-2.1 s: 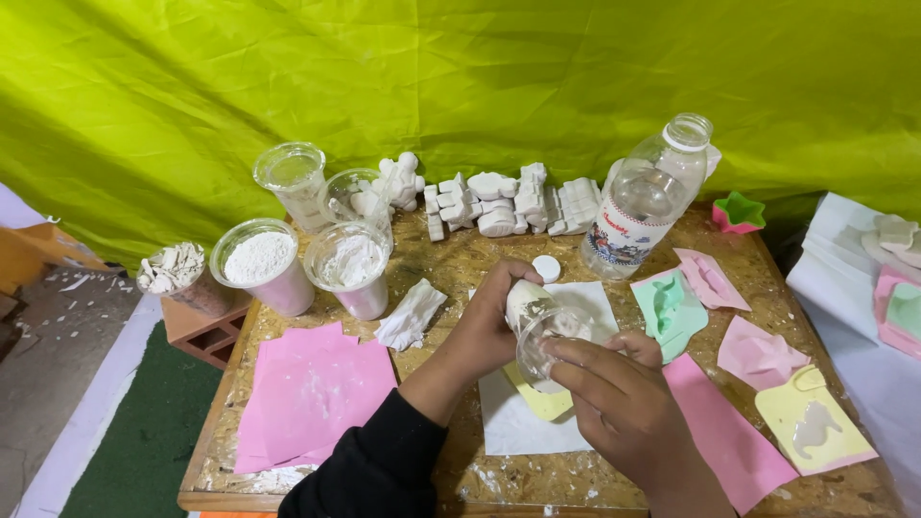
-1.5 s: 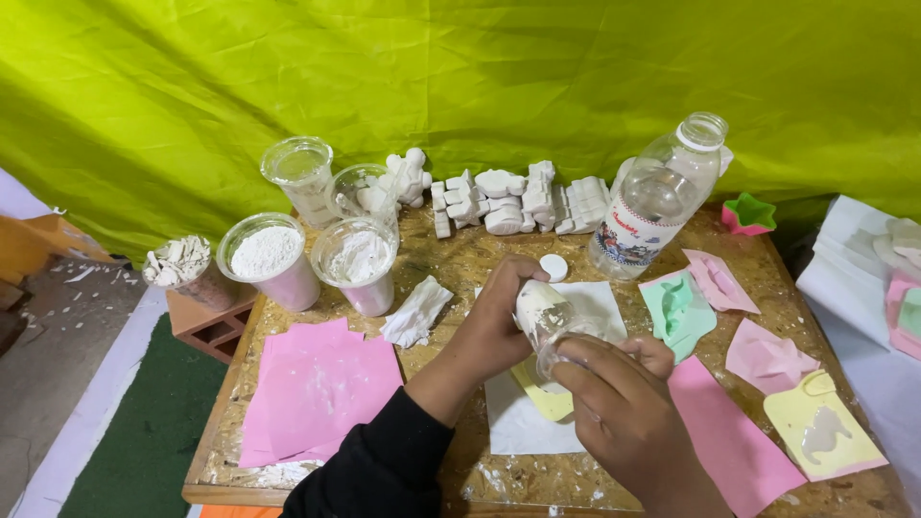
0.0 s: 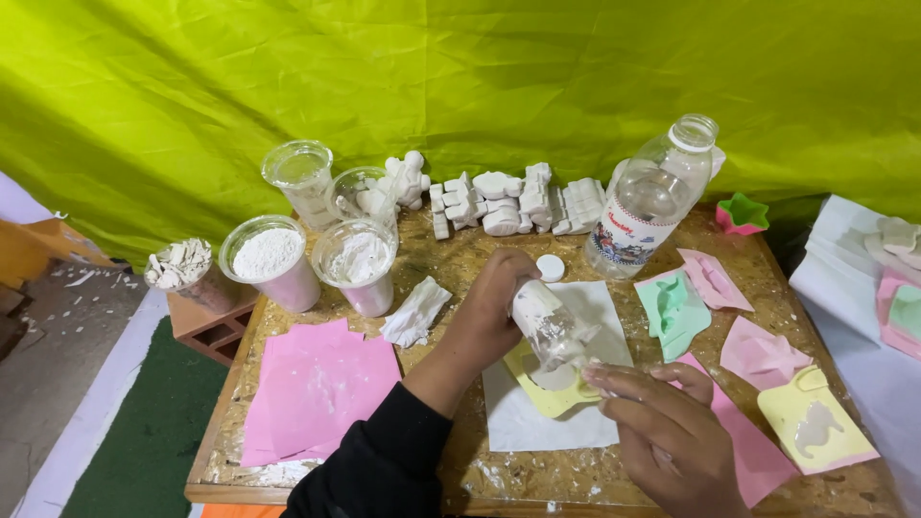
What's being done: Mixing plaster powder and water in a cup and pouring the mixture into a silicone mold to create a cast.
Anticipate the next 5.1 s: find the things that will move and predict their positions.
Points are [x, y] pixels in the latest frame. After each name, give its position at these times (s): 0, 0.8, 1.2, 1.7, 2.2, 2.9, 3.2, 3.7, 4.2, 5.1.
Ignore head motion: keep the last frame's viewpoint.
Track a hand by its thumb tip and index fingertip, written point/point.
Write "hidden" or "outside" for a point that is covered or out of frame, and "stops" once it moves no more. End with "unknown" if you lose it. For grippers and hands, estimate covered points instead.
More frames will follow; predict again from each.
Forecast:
clear plastic cup of wet plaster: [550, 325] [552, 328] [552, 328] [554, 327] [554, 324] [552, 319] [552, 322] [552, 323] [546, 313] [534, 290]
plaster-coated spoon: [596, 374] [610, 368] [615, 376] [617, 379] [624, 379] [614, 390] [609, 388] [629, 378] [609, 379] [596, 384]
left hand: [531, 312]/[539, 276] [533, 311]/[542, 278] [536, 312]/[543, 278] [535, 308]/[540, 275] [538, 307]/[537, 275] [530, 301]/[529, 268] [533, 303]/[530, 270] [533, 302]/[532, 273] [527, 293]/[522, 263] [540, 292]/[515, 259]
right hand: [627, 400]/[600, 412] [631, 388]/[614, 400] [644, 404]/[632, 417] [645, 408]/[637, 420] [643, 407]/[645, 403] [640, 420]/[633, 436] [637, 417]/[627, 432] [647, 395]/[645, 399] [636, 405]/[630, 407] [610, 409]/[606, 407]

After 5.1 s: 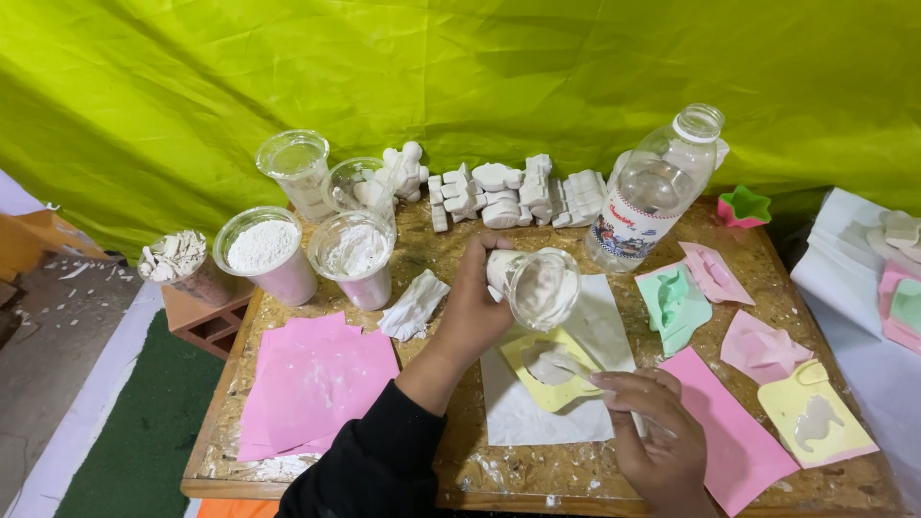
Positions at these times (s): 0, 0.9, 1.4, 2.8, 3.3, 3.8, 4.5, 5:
clear plastic cup of wet plaster: [534, 285] [537, 289] [535, 292] [538, 310] [540, 316] stops
plaster-coated spoon: [596, 380] [597, 378] [593, 380] [569, 326] [571, 333] [582, 356] [598, 367] [611, 366]
left hand: [540, 286]/[515, 253] [546, 311]/[528, 251] [550, 319]/[532, 260] [557, 312]/[528, 258] [562, 325]/[538, 265] [549, 312]/[538, 268] [544, 305]/[536, 271] [545, 300]/[537, 270]
right hand: [610, 404]/[606, 403] [617, 405]/[619, 412] [605, 407]/[604, 405] [591, 339]/[561, 339] [612, 352]/[570, 366] [634, 364]/[586, 388] [649, 393]/[609, 401] [630, 377]/[617, 390]

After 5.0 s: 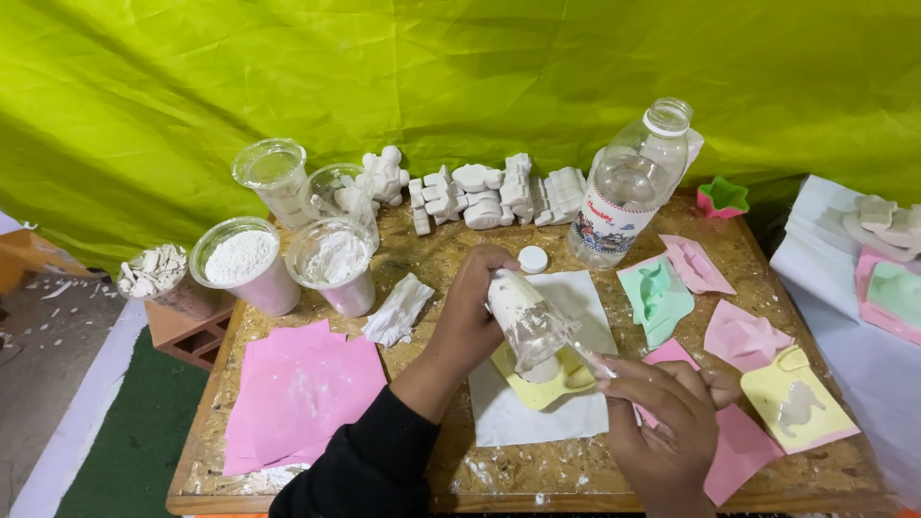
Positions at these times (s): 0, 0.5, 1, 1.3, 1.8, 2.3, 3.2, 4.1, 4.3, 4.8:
clear plastic cup of wet plaster: [527, 317] [516, 309] [491, 274] [488, 270] [493, 272] [503, 289] [506, 290] [529, 323] [530, 320] [520, 300]
plaster-coated spoon: [594, 363] [580, 376] [617, 380] [578, 380] [591, 373] [585, 371] [589, 371] [557, 358] [583, 362] [597, 370]
left hand: [528, 299]/[518, 270] [511, 293]/[504, 262] [505, 279]/[473, 244] [503, 276]/[470, 244] [509, 282]/[475, 242] [521, 293]/[495, 247] [523, 287]/[499, 248] [533, 321]/[533, 279] [534, 311]/[528, 278] [525, 301]/[508, 264]
right hand: [614, 373]/[601, 386] [587, 395]/[603, 383] [633, 404]/[658, 394] [591, 400]/[597, 404] [606, 396]/[602, 386] [604, 390]/[590, 379] [598, 388]/[600, 386] [571, 361]/[554, 369] [606, 367]/[610, 383] [607, 385]/[638, 382]

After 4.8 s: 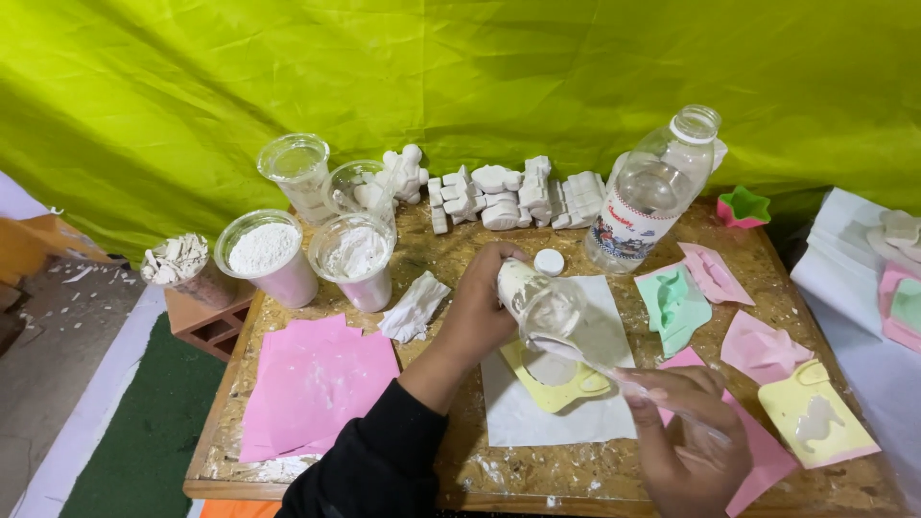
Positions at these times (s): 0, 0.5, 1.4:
clear plastic cup of wet plaster: [538, 302] [505, 255] [532, 274]
plaster-coated spoon: [616, 376] [594, 378] [608, 378]
left hand: [543, 303]/[528, 265] [530, 278]/[499, 230] [540, 310]/[534, 254]
right hand: [625, 391]/[658, 389] [606, 394]/[604, 388] [622, 399]/[635, 393]

